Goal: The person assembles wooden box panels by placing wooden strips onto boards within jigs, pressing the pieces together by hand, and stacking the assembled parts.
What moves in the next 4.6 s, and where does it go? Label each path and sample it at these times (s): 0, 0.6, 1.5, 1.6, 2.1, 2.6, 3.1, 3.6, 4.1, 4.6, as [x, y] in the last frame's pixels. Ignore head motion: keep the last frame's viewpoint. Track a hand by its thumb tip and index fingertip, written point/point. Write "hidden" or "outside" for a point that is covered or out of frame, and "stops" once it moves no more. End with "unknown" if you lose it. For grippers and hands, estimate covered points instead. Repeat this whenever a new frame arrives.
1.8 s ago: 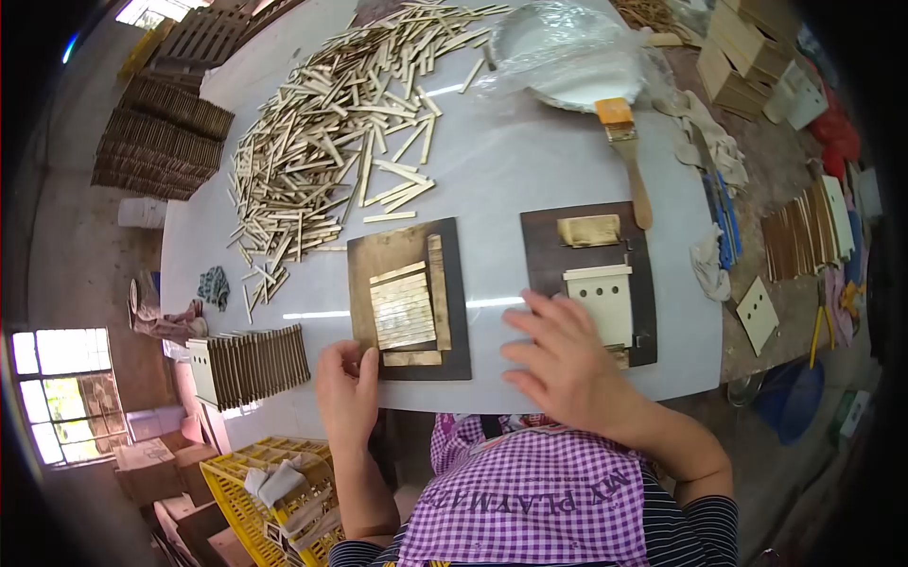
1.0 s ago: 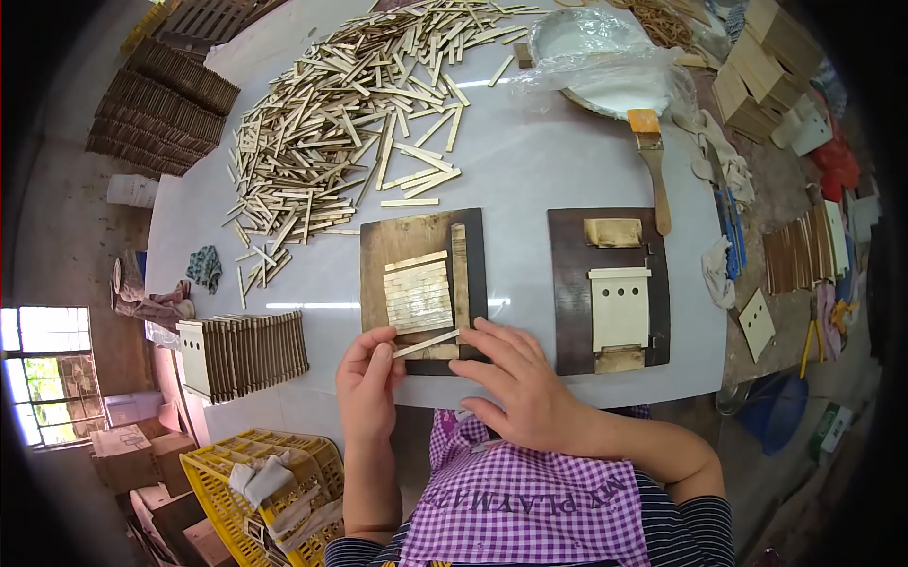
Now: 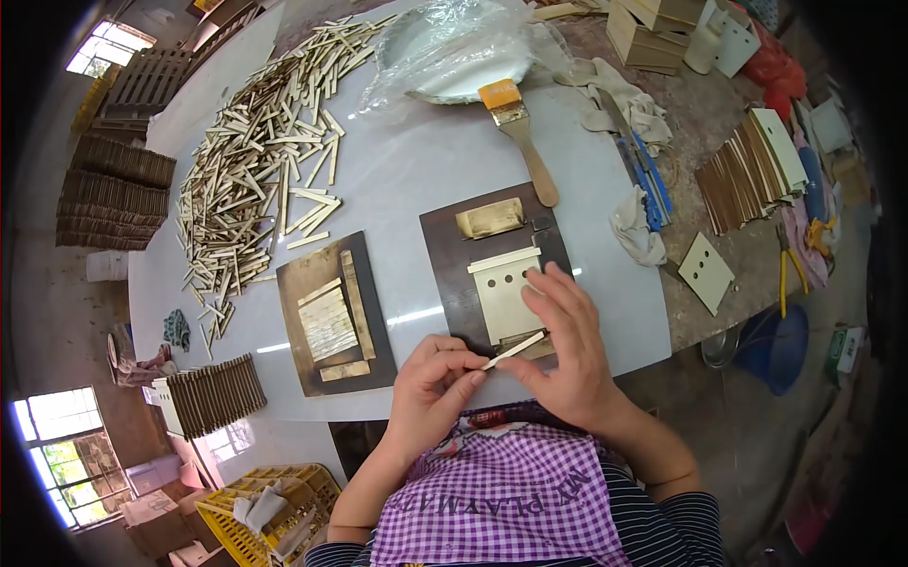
wooden panel with three holes: [506, 296] [510, 293] [510, 293] [510, 292] [511, 291] [511, 294] [458, 301] [352, 299] [268, 366] [152, 423]
wooden panel with three holes: [780, 149] [780, 149] [780, 149] [780, 149] [780, 149] [780, 149] [780, 149] [780, 149] [780, 149] [773, 130]
thin wooden strip: [514, 350] [519, 334] [513, 335] [515, 335] [521, 334] [516, 334] [466, 338] [369, 321] [317, 385] [177, 440]
left hand: [480, 375]/[481, 360] [481, 348]/[484, 333] [472, 365]/[477, 334] [469, 376]/[473, 343] [506, 372]/[504, 326] [498, 366]/[489, 309] [427, 310]/[417, 300] [333, 326]/[341, 316] [250, 391]/[247, 394] [140, 433]/[135, 433]
right hand: [508, 358]/[527, 292] [524, 363]/[521, 332] [516, 366]/[521, 330] [519, 363]/[525, 329] [525, 365]/[536, 327] [525, 370]/[543, 312] [485, 376]/[489, 311] [704, 232]/[719, 174] [802, 150]/[809, 130] [780, 140]/[783, 120]

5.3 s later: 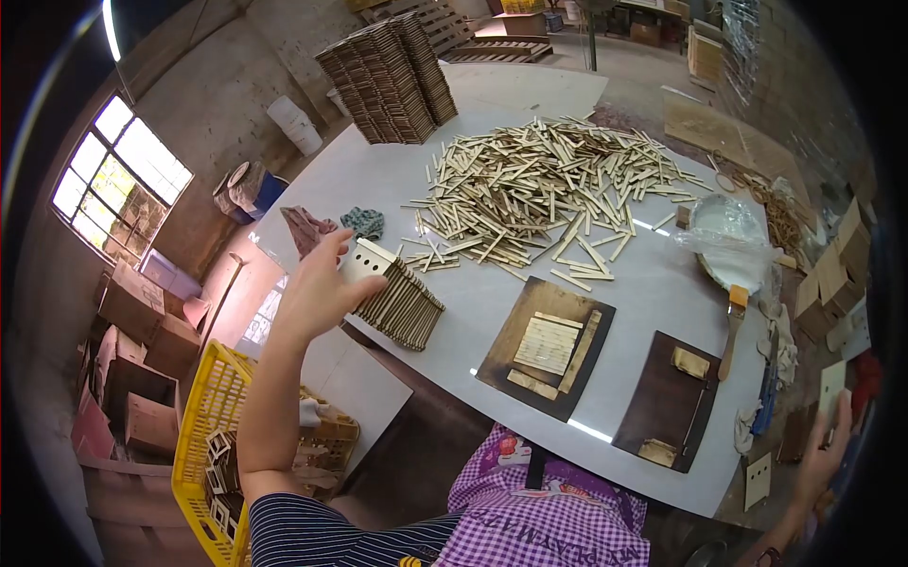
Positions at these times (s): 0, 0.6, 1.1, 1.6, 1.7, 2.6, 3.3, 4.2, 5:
wooden panel with three holes: [830, 395] [715, 385] [694, 387] [723, 439] [725, 439] [723, 483] [702, 517] [699, 516] [701, 490]
thin wooden strip: [558, 320] [558, 320] [558, 320] [560, 321] [560, 322] [614, 449] [621, 442] stops
left hand: [371, 272]/[342, 235] [386, 277]/[370, 223] [528, 331]/[534, 302] [537, 316]/[539, 307] [536, 316]/[540, 309] [598, 435]/[609, 428] [606, 435]/[619, 426] stops
right hand: [828, 420]/[844, 394] [700, 425]/[734, 387] [674, 428]/[718, 389] [700, 477]/[724, 457] [702, 477]/[724, 457] [691, 517]/[720, 498] [676, 533]/[720, 523] [669, 547]/[726, 543] [668, 517]/[724, 494]

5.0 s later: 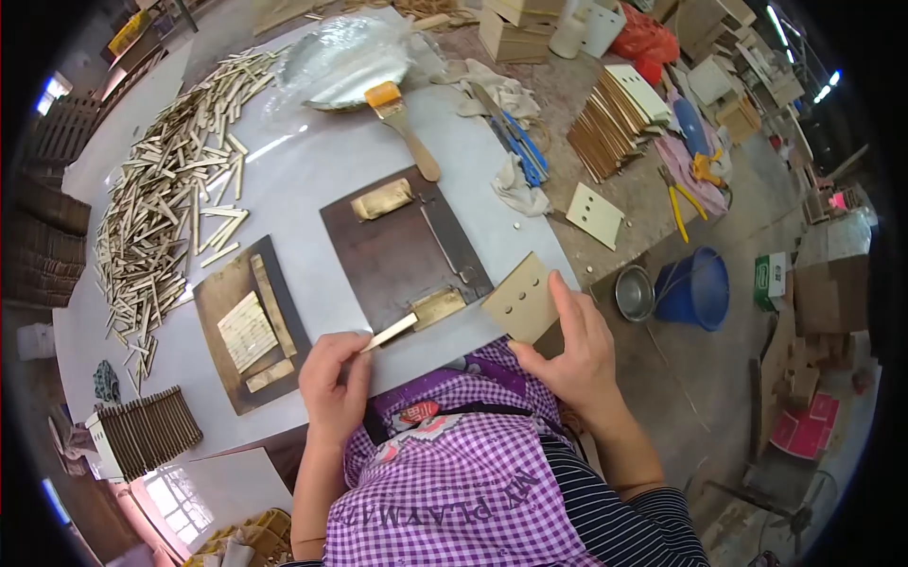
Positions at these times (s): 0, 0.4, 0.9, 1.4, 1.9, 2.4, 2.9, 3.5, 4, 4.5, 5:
wooden panel with three holes: [522, 299] [428, 263] [399, 259] [405, 251] [408, 256] [407, 256] [408, 257] [411, 259] [411, 263] [409, 262] [408, 256]
thin wooden strip: [390, 332] [399, 334] [398, 289] [394, 265] [385, 254] [394, 259] [394, 252] [392, 218] stops
left hand: [365, 356]/[363, 341] [373, 356]/[365, 339] [381, 314]/[372, 298] [379, 291]/[376, 278] [369, 280]/[365, 271] [375, 286]/[370, 273] [370, 274]/[366, 264] [366, 241]/[360, 223] [353, 246]/[347, 219] [381, 257]/[366, 218] [409, 265]/[380, 217]
right hand: [524, 345]/[558, 275] [433, 304]/[442, 220] [430, 289]/[426, 242] [425, 278]/[419, 245] [422, 274]/[418, 244] [425, 277]/[421, 247] [423, 277]/[416, 242] [427, 273]/[406, 210] [426, 276]/[407, 217] [426, 274]/[415, 211] [424, 274]/[413, 209]

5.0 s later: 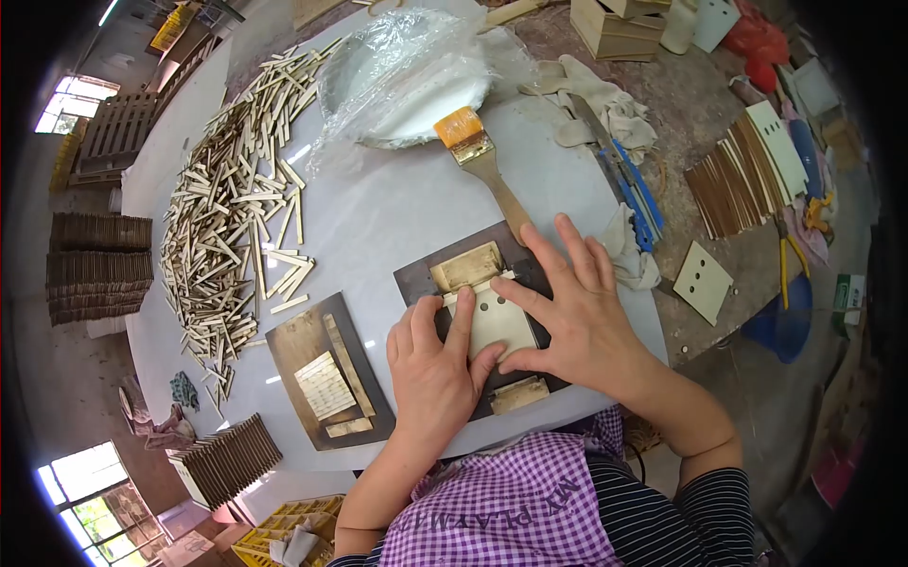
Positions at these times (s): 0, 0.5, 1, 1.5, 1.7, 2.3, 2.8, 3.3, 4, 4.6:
wooden panel with three holes: [495, 322] [493, 338] stops
thin wooden strip: [478, 288] [486, 306] stops
thin wooden strip: hidden hidden [330, 413] [330, 409] [328, 411] [335, 411] [353, 430] [458, 412] [506, 383] [501, 384]
left hand: [494, 346]/[463, 294] [477, 387]/[470, 361] [324, 423]/[300, 415] [327, 418]/[313, 413] [325, 416]/[313, 411] [317, 415]/[311, 410] [343, 454]/[339, 430] [444, 444]/[439, 421] [471, 399]/[475, 385] [467, 415]/[468, 390]
right hand: [510, 363]/[503, 287] [509, 362]/[513, 327] [488, 390]/[481, 367] [386, 456]/[358, 428] [384, 461]/[356, 432] [386, 466]/[358, 436] [392, 465]/[362, 428] [445, 431]/[436, 369] [525, 408]/[517, 380] [513, 413]/[510, 381]

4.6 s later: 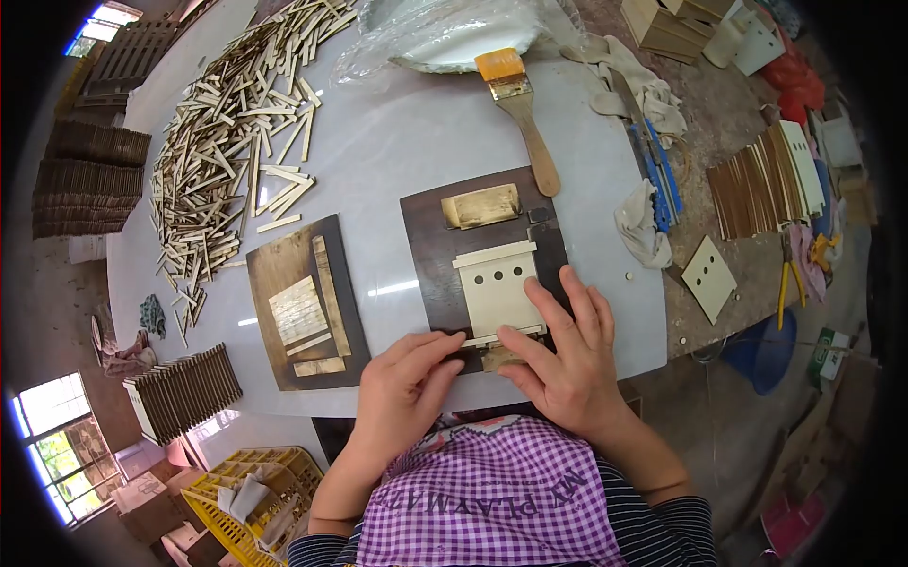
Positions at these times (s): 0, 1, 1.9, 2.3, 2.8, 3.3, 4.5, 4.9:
wooden panel with three holes: [499, 289] [501, 289] [451, 295] [390, 295] [367, 314] [321, 340] [142, 440] [135, 413]
wooden panel with three holes: [708, 278] [708, 278] [708, 278] [707, 273] [709, 275] [621, 288] [475, 291] [471, 295]
thin wooden strip: [494, 254] [495, 253] [435, 252] [393, 259] [341, 284] [295, 307] [128, 402] [127, 376]
thin wooden strip: [499, 336] [511, 334] [459, 336] [386, 331] [369, 353] [353, 375] [171, 463] [152, 433]
left hand: [455, 368]/[461, 338] [489, 379]/[488, 321] [407, 311]/[390, 320] [358, 329]/[371, 325] [344, 348]/[359, 343] [312, 371]/[295, 383] [140, 453]/[133, 463] [122, 419]/[120, 421]
right hand: [505, 373]/[508, 336] [520, 369]/[542, 315] [589, 332]/[621, 266] [715, 304]/[735, 270] [710, 310]/[728, 277] [620, 341]/[647, 293] [488, 326]/[493, 284] [483, 326]/[488, 282]

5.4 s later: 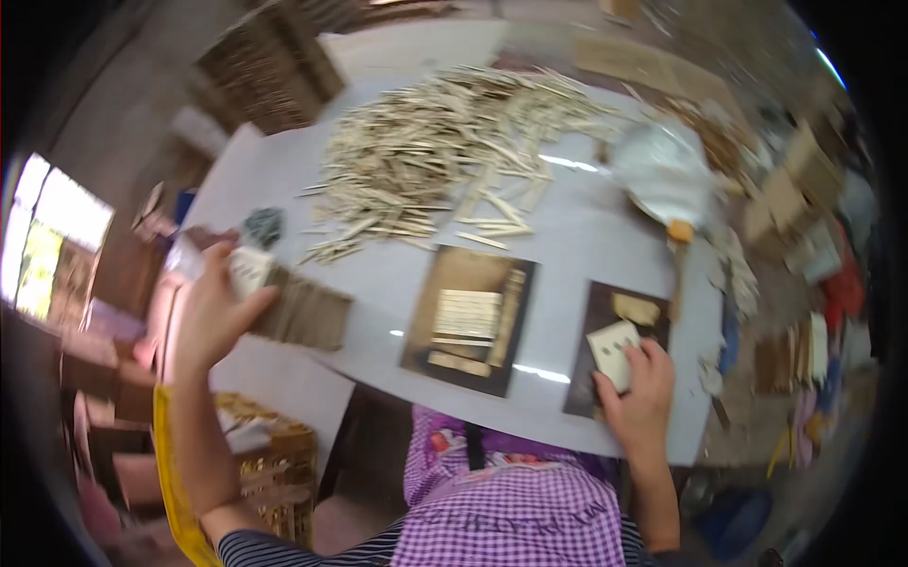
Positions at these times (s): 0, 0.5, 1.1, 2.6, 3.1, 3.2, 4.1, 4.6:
wooden panel with three holes: [250, 271] [247, 279] [268, 276] hidden hidden hidden hidden hidden
wooden panel with three holes: [614, 353] [630, 353] [627, 356] [780, 446] [808, 422] stops
wooden panel with three holes: [819, 346] [819, 346] [819, 346] [819, 346] [819, 346] [819, 346] [823, 341] [732, 339]
thin wooden strip: hidden [476, 292] [476, 292] [460, 287] [444, 283] [441, 280] [440, 274] [532, 321]
left hand: [266, 290]/[234, 245] [250, 288]/[228, 243] [436, 309]/[440, 273] [426, 288]/[429, 285] [418, 285]/[421, 279] [414, 282]/[418, 276] [416, 281]/[419, 274] [492, 324]/[499, 315]
right hand: [603, 380]/[632, 350] [617, 374]/[644, 350] [641, 395]/[657, 368] [790, 472]/[786, 465] [790, 430]/[799, 428] [789, 425]/[801, 421] [809, 365]/[834, 344] [704, 381]/[764, 352]

